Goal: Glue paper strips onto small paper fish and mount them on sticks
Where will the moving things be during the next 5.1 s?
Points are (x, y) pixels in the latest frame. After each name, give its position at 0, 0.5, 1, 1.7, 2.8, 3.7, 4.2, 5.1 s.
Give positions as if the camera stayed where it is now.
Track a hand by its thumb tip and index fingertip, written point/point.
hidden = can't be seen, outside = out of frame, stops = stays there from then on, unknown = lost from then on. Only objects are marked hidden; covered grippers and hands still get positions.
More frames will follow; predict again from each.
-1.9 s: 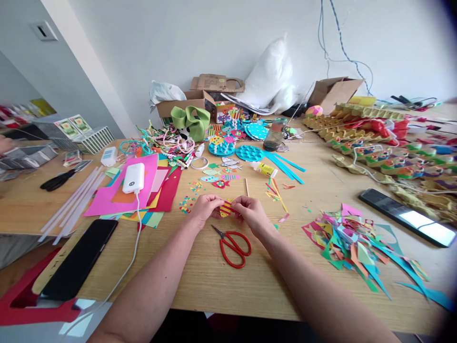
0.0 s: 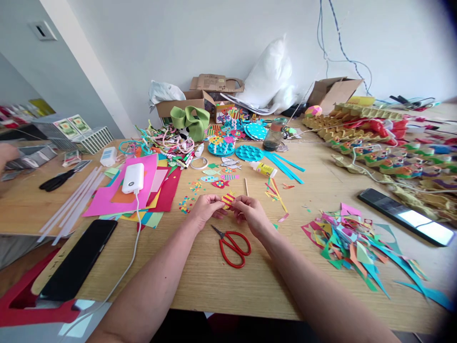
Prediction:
right hand: (230, 203)/(233, 208) (230, 207)/(232, 210) (233, 202)/(234, 205) (239, 197)/(237, 198) (345, 178)/(347, 177) (449, 233)/(421, 238) (349, 208)/(340, 215) (282, 195)/(280, 195)

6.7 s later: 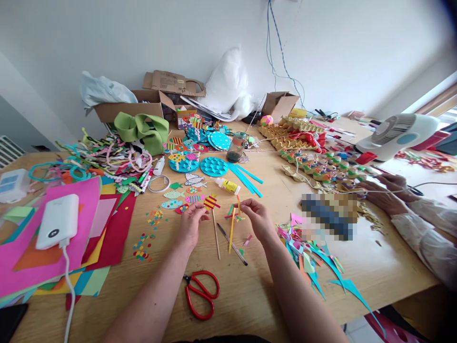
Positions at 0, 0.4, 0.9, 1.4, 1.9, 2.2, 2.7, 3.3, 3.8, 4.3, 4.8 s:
yellow paper fish with red stripes: (211, 202) (214, 204) (209, 201) (208, 201) (206, 200) (206, 201) (202, 198) (202, 198) (201, 198) (206, 199) (208, 200)
long yellow paper strip: (231, 231) (229, 236) (228, 239) (228, 241) (227, 247) (227, 251) (229, 236) stops
short green paper strip: hidden hidden hidden hidden hidden hidden (230, 209) (233, 205) (228, 204) (223, 202) (219, 212)
right hand: (240, 206)/(240, 208) (223, 208)/(225, 210) (213, 209)/(215, 213) (215, 205)/(217, 212) (217, 206)/(219, 208) (222, 202)/(223, 206) (235, 223)/(232, 219) (234, 206)/(232, 205) (235, 208)/(233, 209) (230, 205)/(231, 207) (223, 207)/(222, 206)

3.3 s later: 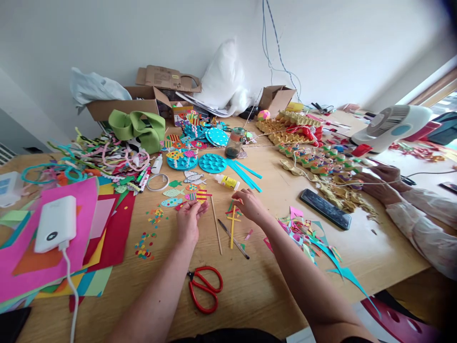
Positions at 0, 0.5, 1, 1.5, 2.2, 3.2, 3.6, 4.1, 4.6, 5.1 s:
yellow paper fish with red stripes: (202, 194) (202, 195) (207, 196) (209, 197) (209, 198) (213, 202) (218, 207) (219, 208) (215, 207) (212, 205)
short green paper strip: (233, 201) (228, 200) (223, 199) (220, 208) (226, 196) (224, 197) (223, 198) (223, 197) (224, 196) (227, 194)
left hand: (202, 203)/(198, 203) (203, 202)/(199, 203) (205, 204)/(202, 202) (208, 205)/(205, 203) (208, 203)/(205, 204) (212, 206)/(210, 206) (217, 211)/(216, 211) (216, 211)/(216, 203) (213, 211)/(212, 203) (210, 210)/(207, 200)
right hand: (234, 202)/(232, 201) (235, 203)/(233, 204) (230, 200)/(232, 202) (223, 203)/(222, 202) (231, 199)/(231, 203) (227, 201)/(227, 203) (226, 201)/(227, 204) (226, 201)/(227, 205) (228, 200)/(228, 203) (231, 199)/(231, 201)

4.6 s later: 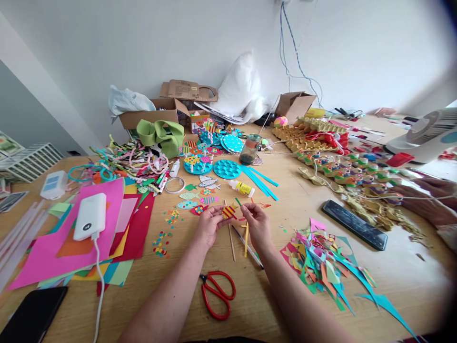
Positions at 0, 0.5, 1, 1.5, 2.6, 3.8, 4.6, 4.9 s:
yellow paper fish with red stripes: (229, 212) (226, 210) (223, 208) (208, 237) (209, 242) stops
long curved blue paper scrap: (386, 304) (386, 304) (386, 304) (386, 304) (386, 304) hidden (348, 273) (361, 277)
left hand: (227, 216)/(226, 207) (224, 214)/(221, 205) (220, 213)/(217, 202) (207, 240)/(205, 226) (199, 234)/(196, 218) (191, 230)/(187, 216) (199, 239)/(204, 226) (195, 234)/(195, 221)
right hand: (243, 206)/(243, 208) (246, 205)/(246, 207) (247, 207)/(247, 211) (250, 204)/(249, 205) (320, 240)/(314, 243) (310, 247)/(310, 244) (344, 276)/(350, 289) (361, 281)/(371, 306)

